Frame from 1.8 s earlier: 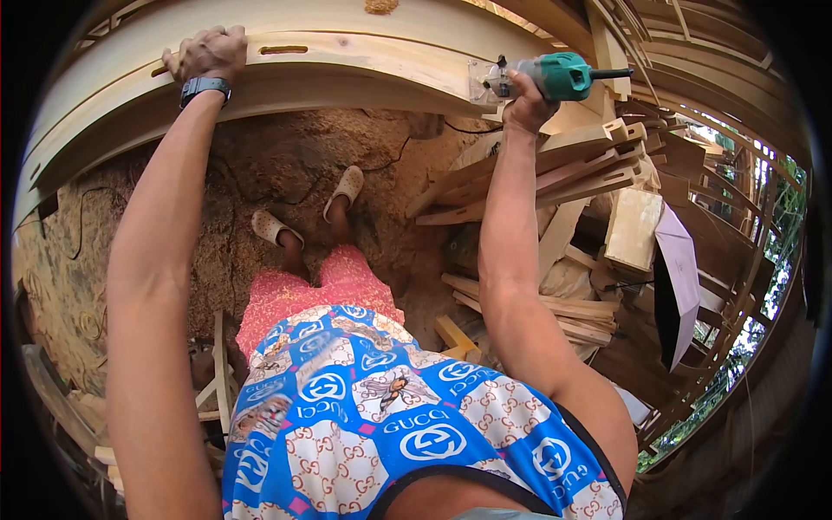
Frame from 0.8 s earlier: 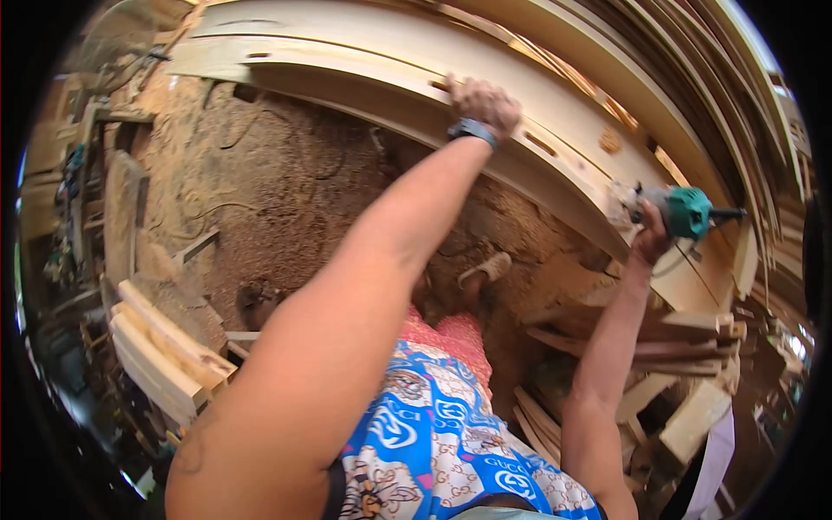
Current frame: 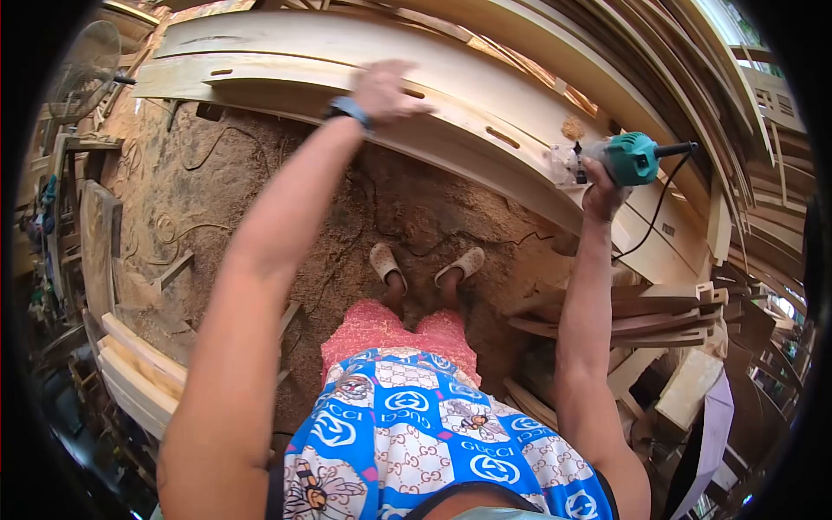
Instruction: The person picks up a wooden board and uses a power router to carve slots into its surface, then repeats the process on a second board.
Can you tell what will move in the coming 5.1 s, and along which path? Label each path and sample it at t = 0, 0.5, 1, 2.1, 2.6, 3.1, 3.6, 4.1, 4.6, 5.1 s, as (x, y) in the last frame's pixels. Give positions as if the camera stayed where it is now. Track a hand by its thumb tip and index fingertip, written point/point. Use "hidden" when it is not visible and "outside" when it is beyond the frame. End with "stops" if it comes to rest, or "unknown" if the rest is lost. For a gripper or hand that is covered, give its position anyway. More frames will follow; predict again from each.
teal handheld power router: (615, 159) (594, 135) (550, 97) (465, 48) (451, 44) (452, 33) (409, 27) (405, 29) (414, 29) (411, 24)
left hand: (431, 104)/(410, 60) (333, 90)/(325, 51) (334, 87)/(327, 50) (346, 93)/(326, 56) (345, 92)/(328, 57) (346, 94)/(328, 56) (349, 94)/(328, 56) (352, 93)/(336, 56) stops
right hand: (589, 157)/(612, 137) (564, 135)/(588, 115) (518, 104)/(537, 86) (436, 66)/(448, 43) (427, 64)/(433, 46) (420, 49)/(438, 30) (388, 47)/(392, 32) (382, 46)/(386, 29) (386, 50)/(398, 23) (385, 48)/(393, 17)

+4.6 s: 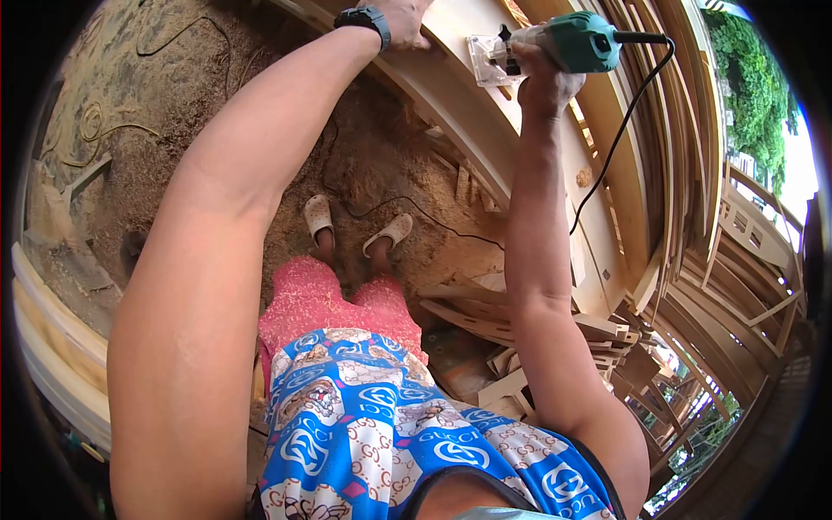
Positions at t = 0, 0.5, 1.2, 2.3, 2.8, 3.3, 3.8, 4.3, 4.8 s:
teal handheld power router: (562, 45) (563, 40) outside outside outside outside outside outside hidden
left hand: (422, 42)/outside (427, 47)/outside (385, 32)/outside outside outside outside outside (366, 15)/outside (447, 45)/(448, 5)
right hand: (520, 41)/(547, 26) (521, 39)/(547, 18) (448, 1)/outside outside outside outside outside outside unknown

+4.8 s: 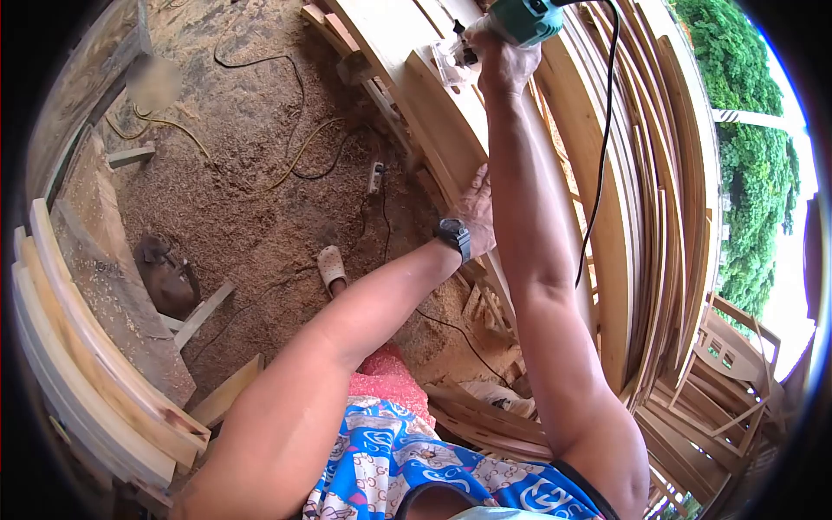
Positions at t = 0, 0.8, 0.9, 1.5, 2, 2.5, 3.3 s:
teal handheld power router: (512, 23) outside outside outside outside outside outside
right hand: (496, 14)/(503, 14) outside outside outside/(459, 1) outside (435, 13)/outside (420, 26)/outside

